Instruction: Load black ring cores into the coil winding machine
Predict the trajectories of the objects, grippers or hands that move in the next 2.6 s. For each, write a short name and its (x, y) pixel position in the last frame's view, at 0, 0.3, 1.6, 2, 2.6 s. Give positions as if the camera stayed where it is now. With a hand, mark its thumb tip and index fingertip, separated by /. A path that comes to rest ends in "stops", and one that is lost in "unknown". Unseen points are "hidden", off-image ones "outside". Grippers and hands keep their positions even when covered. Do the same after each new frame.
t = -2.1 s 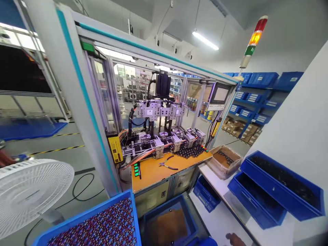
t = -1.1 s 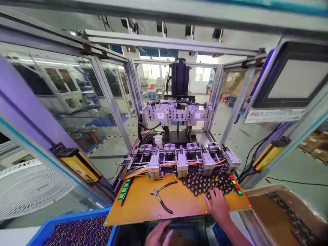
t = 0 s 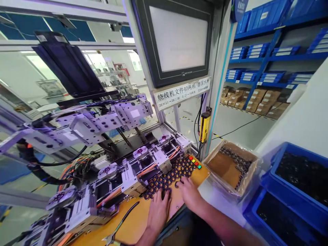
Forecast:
handful of black ring cores: (180, 181) (223, 157) hidden hidden hidden
left hand: (166, 197)/(168, 190) (166, 198)/(168, 191) (168, 203)/(162, 193) (168, 201)/(164, 193) (173, 200)/(166, 189)
right hand: (182, 187)/(178, 186) (219, 159)/(220, 157) (219, 156)/(220, 158) (223, 151)/(224, 153) (182, 178)/(182, 173)

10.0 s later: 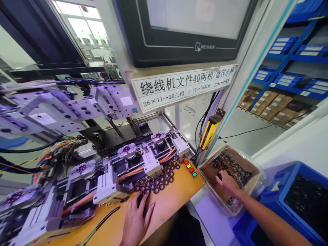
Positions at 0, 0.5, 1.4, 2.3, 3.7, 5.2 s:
handful of black ring cores: (220, 176) (211, 166) hidden hidden hidden hidden
handful of black ring cores: hidden hidden (179, 176) (175, 177) (173, 178) (211, 169)
left hand: (152, 204)/(148, 193) (154, 205)/(149, 193) (182, 195)/(177, 175) (175, 195)/(168, 179) (168, 194)/(167, 183) (164, 205)/(159, 188)
right hand: (216, 176)/(219, 176) (209, 165)/(212, 165) (183, 181)/(176, 173) (175, 182)/(172, 175) (169, 181)/(173, 176) (208, 171)/(211, 166)

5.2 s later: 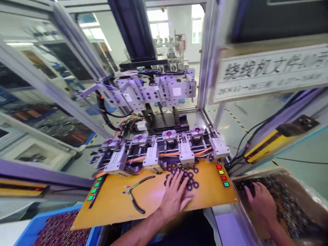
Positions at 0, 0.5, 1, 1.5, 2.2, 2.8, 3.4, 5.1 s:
left hand: (189, 196)/(187, 178) (180, 197)/(171, 175) (187, 192)/(179, 167) (184, 192)/(180, 175) (179, 189)/(180, 178) (175, 188)/(175, 181) (175, 186)/(173, 180) (268, 231)/(263, 214)
right hand: (246, 188)/(251, 184) (195, 175)/(196, 168) (193, 182)/(192, 172) (191, 191)/(190, 180) (194, 189)/(193, 182) (195, 185)/(192, 179) (197, 182)/(198, 179) outside

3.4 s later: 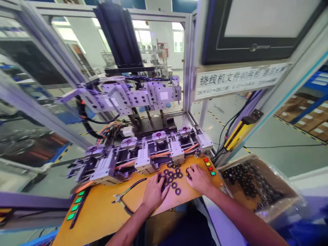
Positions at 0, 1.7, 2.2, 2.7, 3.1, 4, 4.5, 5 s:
handful of black ring cores: (173, 176) (173, 176) (173, 176) (173, 176) (175, 177) (175, 180) (169, 183) (168, 179)
left hand: (169, 184)/(166, 178) (248, 205)/(243, 193) (252, 213)/(253, 205) (219, 204)/(219, 191) (181, 197)/(172, 164) (174, 186)/(175, 175) (172, 189)/(173, 177) (171, 181)/(170, 178)
right hand: (188, 176)/(190, 174) (296, 210)/(294, 206) unknown

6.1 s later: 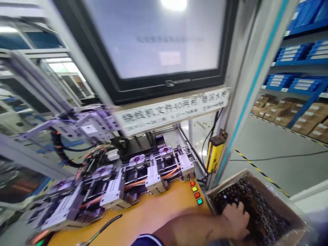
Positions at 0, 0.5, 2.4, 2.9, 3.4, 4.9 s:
black-handled cutting pliers: (102, 231) (102, 231) (60, 179) (60, 180) (62, 180) (106, 166)
left hand: (252, 236)/(245, 220) outside unknown

